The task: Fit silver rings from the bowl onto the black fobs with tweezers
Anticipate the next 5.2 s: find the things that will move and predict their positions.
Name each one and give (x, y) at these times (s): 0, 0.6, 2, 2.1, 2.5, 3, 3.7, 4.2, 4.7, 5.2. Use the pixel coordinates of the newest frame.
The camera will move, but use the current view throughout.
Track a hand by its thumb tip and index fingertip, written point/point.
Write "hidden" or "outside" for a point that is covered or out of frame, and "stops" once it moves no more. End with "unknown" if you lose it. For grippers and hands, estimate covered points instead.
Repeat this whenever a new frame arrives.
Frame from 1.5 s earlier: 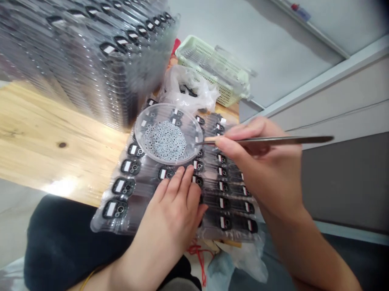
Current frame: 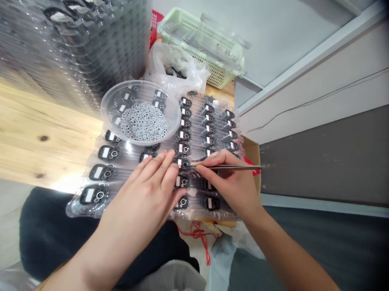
metal tweezers: (225, 167) (225, 107) (248, 109) (260, 140) (235, 182) (225, 184) (225, 184) (277, 112) (165, 91) (160, 94)
left hand: (183, 189)/(179, 164) (181, 185)/(177, 165) (184, 188)/(178, 166) (184, 193)/(178, 166) (185, 196)/(178, 170) (183, 196)/(178, 170) (188, 209)/(180, 187) (188, 213)/(180, 175) (188, 212)/(179, 176) (188, 214)/(179, 179)
right hand: (196, 165)/(203, 169) (181, 113)/(186, 116) (196, 114)/(204, 118) (210, 141)/(217, 144) (203, 180)/(206, 185) (196, 182)/(200, 188) (196, 183)/(199, 188) (196, 120)/(210, 122) (139, 104)/(143, 106) (137, 107)/(142, 108)

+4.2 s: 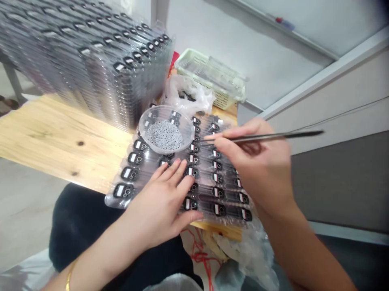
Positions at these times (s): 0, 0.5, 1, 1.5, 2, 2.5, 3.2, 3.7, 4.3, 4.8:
metal tweezers: (261, 137) (187, 115) (183, 117) (243, 151) (226, 194) (223, 195) (230, 192) (204, 119) (183, 116) (249, 129)
left hand: (199, 213)/(193, 181) (199, 212)/(191, 182) (199, 213)/(191, 184) (200, 216)/(192, 182) (194, 224)/(190, 184) (192, 225)/(191, 186) (193, 224)/(190, 186) (199, 228)/(190, 179) (199, 229)/(190, 181) (196, 223)/(190, 180)
right hand: (211, 138)/(220, 140) (166, 123)/(170, 125) (164, 125)/(168, 126) (212, 153)/(219, 159) (204, 197)/(212, 199) (201, 198)/(209, 200) (209, 193)/(216, 194) (176, 121)/(182, 125) (165, 123)/(169, 125) (212, 136)/(221, 139)

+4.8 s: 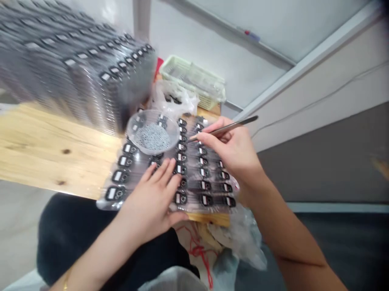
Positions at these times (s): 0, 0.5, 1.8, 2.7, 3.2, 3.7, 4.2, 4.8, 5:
metal tweezers: (223, 129) (247, 194) (242, 195) (244, 196) (243, 197) (243, 196) (247, 196) (185, 125) (176, 124)
right hand: (195, 137)/(202, 139) (227, 195)/(233, 199) (220, 197)/(227, 199) (221, 198)/(228, 200) (220, 198)/(227, 201) (221, 197)/(228, 199) (225, 197)/(232, 199) (167, 130)/(170, 132) (161, 129)/(164, 132)

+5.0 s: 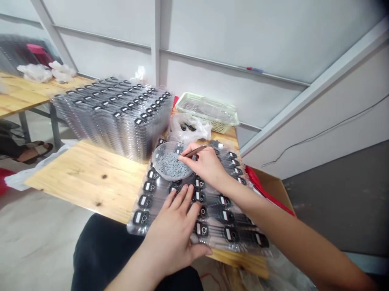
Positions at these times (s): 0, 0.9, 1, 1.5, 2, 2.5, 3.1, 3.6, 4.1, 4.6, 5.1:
metal tweezers: (193, 152) (259, 180) (261, 190) (259, 204) (256, 204) (256, 203) (255, 205) (257, 205) (260, 206) stops
left hand: (213, 254)/(200, 205) (213, 247)/(202, 205) (214, 248)/(203, 206) (213, 243)/(202, 203) (213, 242)/(205, 203) (213, 242)/(204, 204) (214, 240)/(202, 203) (213, 244)/(201, 204) stops
right hand: (180, 157)/(182, 159) (240, 180)/(244, 184) (244, 189)/(248, 193) (241, 206)/(247, 208) (239, 208)/(246, 209) (239, 206)/(246, 207) (239, 209)/(246, 209) (239, 208)/(248, 209) (241, 210)/(248, 210) (243, 212)/(250, 214) (243, 211)/(250, 214)

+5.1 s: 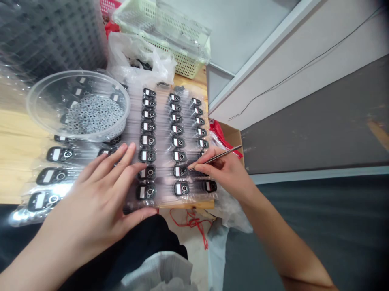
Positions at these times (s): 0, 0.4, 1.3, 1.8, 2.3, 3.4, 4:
metal tweezers: (213, 158) (212, 160) (117, 87) (113, 92) (113, 95) (219, 149) (213, 150)
right hand: (192, 166)/(201, 166) (192, 167)/(201, 167) (90, 103)/(96, 105) (92, 109)/(95, 111) (98, 111)/(97, 113) (197, 150)/(200, 153) (192, 151)/(194, 154)

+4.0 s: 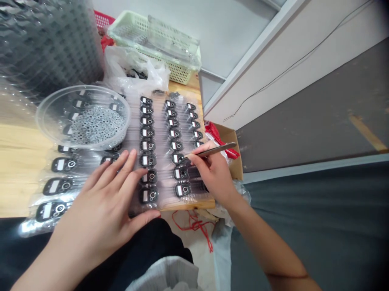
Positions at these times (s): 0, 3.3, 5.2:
metal tweezers: (210, 152) hidden (189, 141)

